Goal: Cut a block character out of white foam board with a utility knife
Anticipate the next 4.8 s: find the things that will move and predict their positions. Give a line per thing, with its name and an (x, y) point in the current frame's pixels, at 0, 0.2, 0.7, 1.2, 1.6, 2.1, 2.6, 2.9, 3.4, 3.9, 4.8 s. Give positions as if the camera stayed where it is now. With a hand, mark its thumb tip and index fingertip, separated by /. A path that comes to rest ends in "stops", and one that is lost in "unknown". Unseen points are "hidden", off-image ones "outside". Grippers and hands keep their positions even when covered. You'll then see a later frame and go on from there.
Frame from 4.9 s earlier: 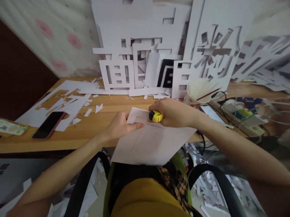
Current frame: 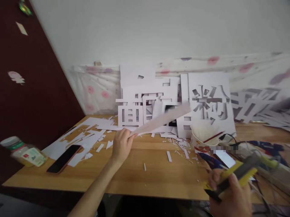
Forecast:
white foam board with traced character: (161, 119) (154, 130) (149, 137) (150, 129) (151, 130) (151, 127) (153, 129) (153, 128) (151, 129) (149, 128) (149, 117)
yellow and black utility knife: (233, 177) (182, 168) (149, 153) (149, 157) (149, 159) (149, 160) (149, 162) (148, 160) (148, 157) (147, 156) (162, 142)
left hand: (134, 134)/(132, 139) (138, 144)/(136, 145) (137, 143)/(136, 144) (138, 145)/(137, 151) (139, 148)/(136, 156) (139, 148)/(136, 156) (140, 149)/(138, 155) (139, 149)/(138, 155) (139, 149)/(137, 155) (139, 146)/(136, 149) (131, 115)/(128, 115)
right hand: (222, 171)/(215, 171) (178, 166)/(177, 167) (151, 157)/(148, 143) (151, 163)/(148, 150) (153, 167)/(148, 153) (154, 170)/(147, 154) (154, 171)/(148, 156) (153, 167)/(148, 154) (152, 161)/(148, 158) (151, 167)/(146, 153) (161, 145)/(159, 132)

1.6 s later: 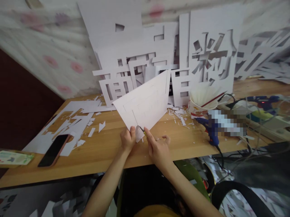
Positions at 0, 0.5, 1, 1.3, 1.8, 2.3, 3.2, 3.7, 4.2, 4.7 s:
white foam board with traced character: (145, 104) (144, 101) (147, 102) (147, 101) (145, 103) (142, 102) (139, 87) (147, 105) (149, 105) (145, 103)
yellow and black utility knife: (146, 134) (146, 135) (147, 137) (146, 135) (145, 133) (143, 132) (161, 117) (147, 113) (144, 113) (144, 109)
left hand: (133, 126)/(132, 134) (134, 126)/(132, 134) (134, 127)/(134, 133) (134, 127)/(134, 132) (134, 127)/(133, 132) (133, 124)/(131, 127) (110, 87)/(108, 90) (123, 92)/(122, 100) (127, 94)/(124, 99) (127, 92)/(125, 101)
right hand: (151, 141)/(144, 129) (152, 143)/(144, 130) (152, 144)/(145, 131) (152, 142)/(145, 130) (149, 137)/(145, 134) (150, 142)/(142, 129) (159, 122)/(155, 105) (147, 118)/(144, 111) (145, 117)/(142, 112) (150, 118)/(146, 116)

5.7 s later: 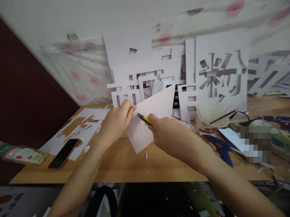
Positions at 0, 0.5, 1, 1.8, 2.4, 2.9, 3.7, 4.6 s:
white foam board with traced character: (150, 117) (143, 118) (150, 119) (167, 137) (163, 139) (167, 136) (152, 135) (146, 132)
yellow and black utility knife: (147, 120) (157, 120) (190, 139) (237, 157) (210, 148) (206, 141) (188, 142) (180, 138)
left hand: (133, 108)/(131, 112) (129, 107)/(125, 110) (121, 116)/(113, 115) (141, 149)/(136, 141) (143, 145)/(138, 139) (146, 144)/(139, 140) (135, 140)/(131, 133) (132, 143)/(128, 136)
right hand: (156, 126)/(154, 128) (174, 134)/(167, 138) (177, 136)/(182, 141) (201, 149)/(219, 159) (188, 145)/(202, 153) (189, 141)/(199, 147) (173, 140)/(183, 146) (168, 141)/(178, 145)

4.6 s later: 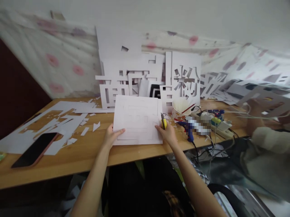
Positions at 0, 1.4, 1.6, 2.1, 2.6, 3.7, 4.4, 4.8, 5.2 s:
white foam board with traced character: (138, 120) hidden (135, 148) (135, 152) (139, 150) (142, 147) stops
yellow and black utility knife: (164, 122) (176, 136) (183, 136) (180, 125) (163, 121) (159, 123) stops
right hand: (155, 124)/(162, 128) (173, 130)/(173, 126) (185, 127)/(175, 127) (173, 120)/(169, 121) (153, 115)/(154, 119) (149, 119)/(150, 121) (148, 120)/(150, 122) stops

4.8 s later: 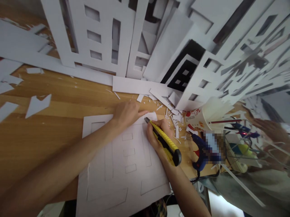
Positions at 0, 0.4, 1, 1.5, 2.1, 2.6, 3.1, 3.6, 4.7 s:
yellow and black utility knife: (164, 141) (166, 143) (167, 145) (173, 148) (167, 141) (167, 140) (165, 138) (169, 142) (176, 137)
left hand: (148, 111)/(134, 110) (148, 111)/(134, 111) (148, 110)/(134, 111) (149, 110)/(134, 111) (149, 110)/(134, 111) (149, 110)/(134, 110) (149, 111)/(134, 110) (149, 111)/(134, 110) (146, 118)/(143, 115)
right hand: (149, 124)/(152, 127) (150, 126)/(153, 129) (150, 128)/(154, 131) (155, 127)/(158, 129) (151, 123)/(154, 125) (150, 123)/(153, 124) (149, 122)/(152, 126) (152, 127)/(155, 128) (167, 122)/(163, 124)

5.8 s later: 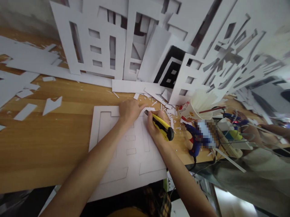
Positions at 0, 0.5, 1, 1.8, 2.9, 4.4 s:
white foam board with traced character: (127, 146) (127, 146) (127, 146) (128, 146) (97, 128) (95, 127)
yellow and black utility knife: (160, 125) (163, 121) (166, 121) (175, 122) (164, 148) (162, 154)
left hand: (146, 103)/(135, 107) (146, 104)/(135, 107) (147, 104)/(135, 107) (141, 102)/(136, 108) (147, 115)/(143, 119) (149, 117)/(145, 120)
right hand: (150, 113)/(150, 116) (150, 110)/(151, 116) (151, 111)/(153, 118) (171, 108)/(166, 108) (144, 132)/(144, 133) (143, 135)/(143, 135)

